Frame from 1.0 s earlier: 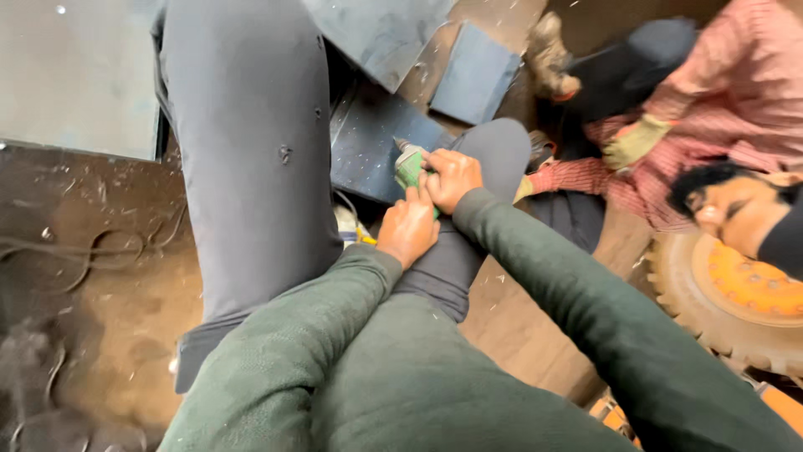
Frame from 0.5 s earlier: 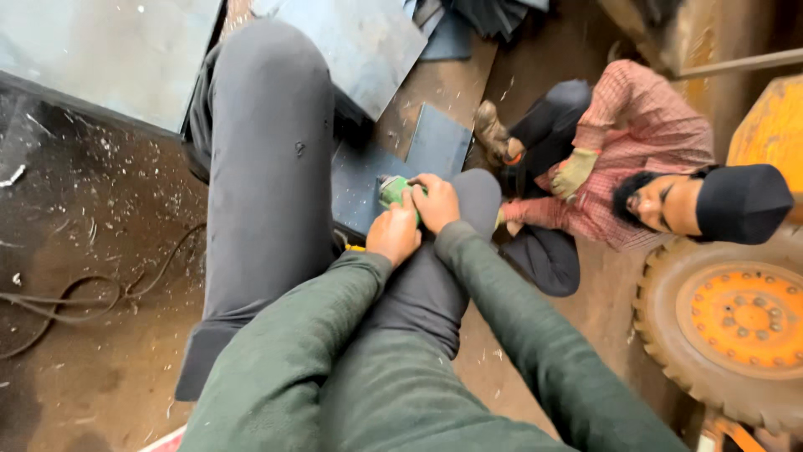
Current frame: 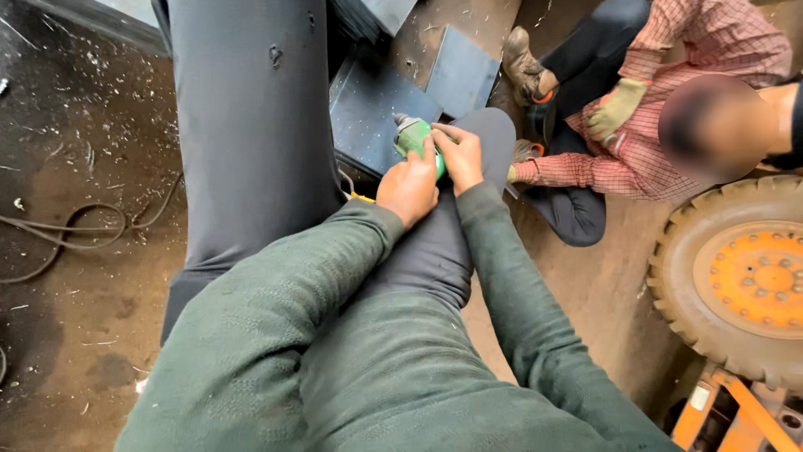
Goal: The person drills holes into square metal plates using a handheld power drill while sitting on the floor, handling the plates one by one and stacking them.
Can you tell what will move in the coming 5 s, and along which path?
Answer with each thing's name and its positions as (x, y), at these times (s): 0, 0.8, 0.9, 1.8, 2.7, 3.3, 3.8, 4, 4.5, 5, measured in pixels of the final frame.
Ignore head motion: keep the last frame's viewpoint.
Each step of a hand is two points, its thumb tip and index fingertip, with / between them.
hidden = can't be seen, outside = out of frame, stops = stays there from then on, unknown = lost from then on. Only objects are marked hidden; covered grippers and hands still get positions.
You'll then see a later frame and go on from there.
green power drill: (417, 139) (414, 139) (415, 137) (419, 126) (408, 118) (409, 115) (406, 115) (405, 113) (405, 111) (413, 91)
left hand: (430, 187)/(423, 133) (431, 181)/(418, 131) (433, 183)/(420, 131) (432, 178)/(420, 121) (425, 170)/(410, 114) (424, 166)/(410, 110) (421, 165)/(409, 111) (420, 163)/(408, 110) (416, 160)/(408, 109) (427, 141)/(421, 89)
right hand: (435, 132)/(431, 126) (431, 133)/(428, 130) (432, 133)/(429, 129) (430, 126)/(429, 119) (423, 115)/(421, 109) (423, 112)/(420, 105) (420, 111)/(418, 106) (421, 110)/(418, 104) (418, 108)/(416, 103) (422, 86)/(422, 83)

